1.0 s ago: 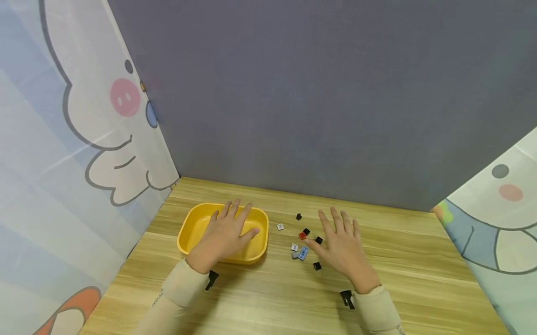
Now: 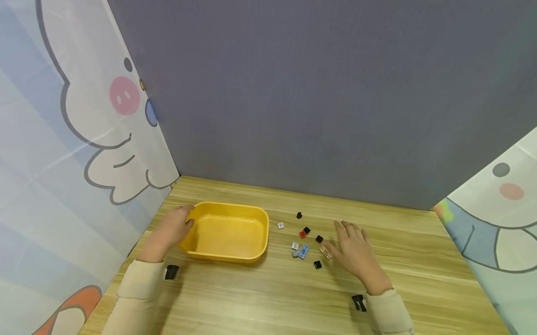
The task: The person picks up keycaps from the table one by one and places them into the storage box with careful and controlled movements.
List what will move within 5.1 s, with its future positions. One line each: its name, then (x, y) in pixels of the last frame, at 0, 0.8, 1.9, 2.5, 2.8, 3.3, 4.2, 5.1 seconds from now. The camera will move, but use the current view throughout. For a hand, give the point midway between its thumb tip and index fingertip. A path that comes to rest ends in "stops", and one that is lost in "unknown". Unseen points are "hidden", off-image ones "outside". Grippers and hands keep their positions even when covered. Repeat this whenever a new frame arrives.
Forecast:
pink patterned long keycap: (326, 252) (324, 253) (322, 247) (293, 228) (272, 224) (256, 224) (252, 252) (252, 252)
right hand: (333, 237) (335, 257) (331, 259) (299, 239) (277, 234) (260, 232) (284, 230) (325, 245)

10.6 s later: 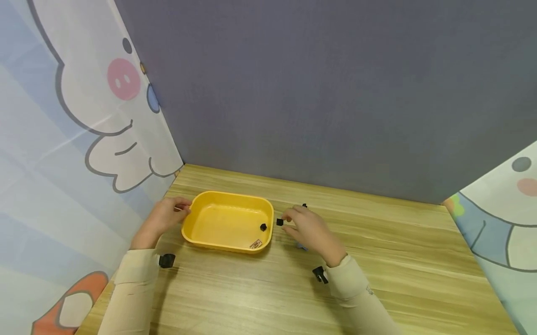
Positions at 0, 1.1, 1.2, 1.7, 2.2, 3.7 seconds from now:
black keycap: (279, 221) (247, 240) stops
right hand: (281, 228) (254, 221) (259, 220) (293, 220) (312, 227) (314, 226)

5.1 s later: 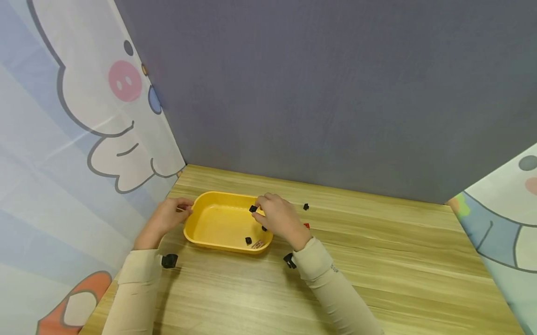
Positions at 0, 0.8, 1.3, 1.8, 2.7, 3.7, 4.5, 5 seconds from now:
black keycap: (253, 208) (258, 232) stops
red keycap: (307, 225) (307, 225) (307, 225) (305, 226) (297, 215) (242, 206) (248, 222) (248, 222)
right hand: (252, 215) (295, 215) (310, 225) (310, 229) (299, 220) (242, 211) (260, 210) (298, 226)

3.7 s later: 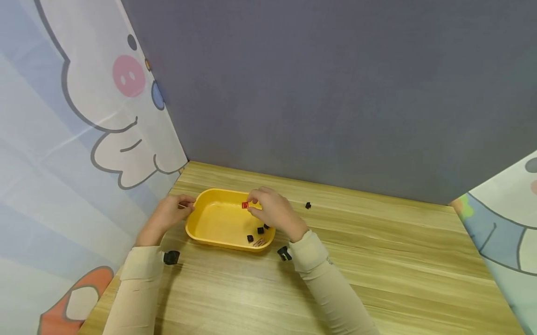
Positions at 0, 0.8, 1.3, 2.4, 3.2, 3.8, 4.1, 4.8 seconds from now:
red keycap: (245, 205) (250, 220) stops
blue patterned long keycap: (312, 242) (312, 242) (312, 242) (312, 242) (307, 234) (275, 211) (249, 206) (226, 228)
right hand: (245, 209) (263, 209) (301, 225) (316, 242) (312, 237) (279, 213) (252, 210) (233, 208)

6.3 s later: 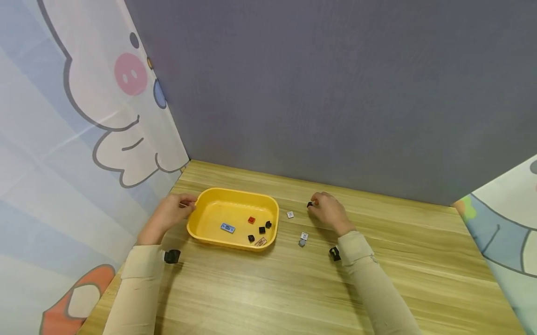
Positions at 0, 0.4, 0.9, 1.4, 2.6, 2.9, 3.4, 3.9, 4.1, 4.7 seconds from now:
black keycap: (310, 204) (309, 204) (309, 204) (296, 198) (240, 231) stops
right hand: (311, 207) (311, 208) (311, 209) (297, 203) (235, 204) (245, 205) (287, 216) (308, 235) (310, 242) (309, 243)

